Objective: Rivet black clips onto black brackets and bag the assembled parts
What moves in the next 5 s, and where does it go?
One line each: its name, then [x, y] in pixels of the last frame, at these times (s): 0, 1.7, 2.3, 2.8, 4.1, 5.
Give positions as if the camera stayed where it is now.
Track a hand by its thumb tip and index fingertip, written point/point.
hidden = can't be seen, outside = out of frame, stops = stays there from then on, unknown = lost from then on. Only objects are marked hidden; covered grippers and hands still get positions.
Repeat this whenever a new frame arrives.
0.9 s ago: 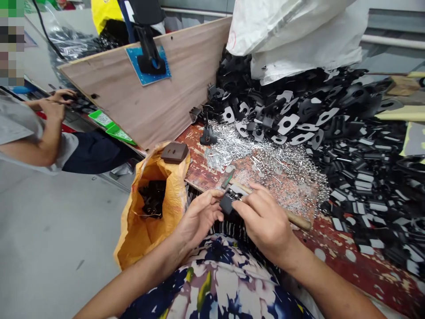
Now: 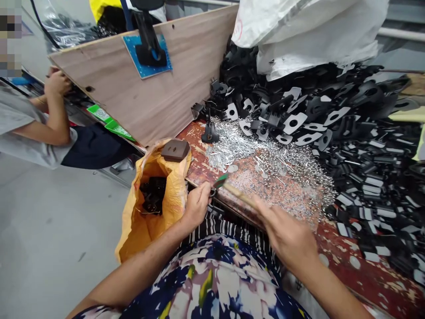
wooden-handled hammer with green head: [247, 199] [261, 201] stops
black bracket with round hole: hidden [288, 141] [260, 178] [260, 212] [272, 219] [253, 207]
small black clip: hidden hidden hidden [349, 218] [272, 228] [248, 215]
left hand: [209, 185]/[210, 197] [227, 209]/[225, 203] [260, 173]/[265, 176] [257, 212]/[252, 212] [275, 224]/[276, 230] [251, 212]/[245, 220]
right hand: [272, 218]/[262, 197] [284, 159]/[277, 157] [277, 182]/[268, 181] [358, 228]/[348, 213] [281, 217]/[271, 212] [293, 178]/[282, 176]

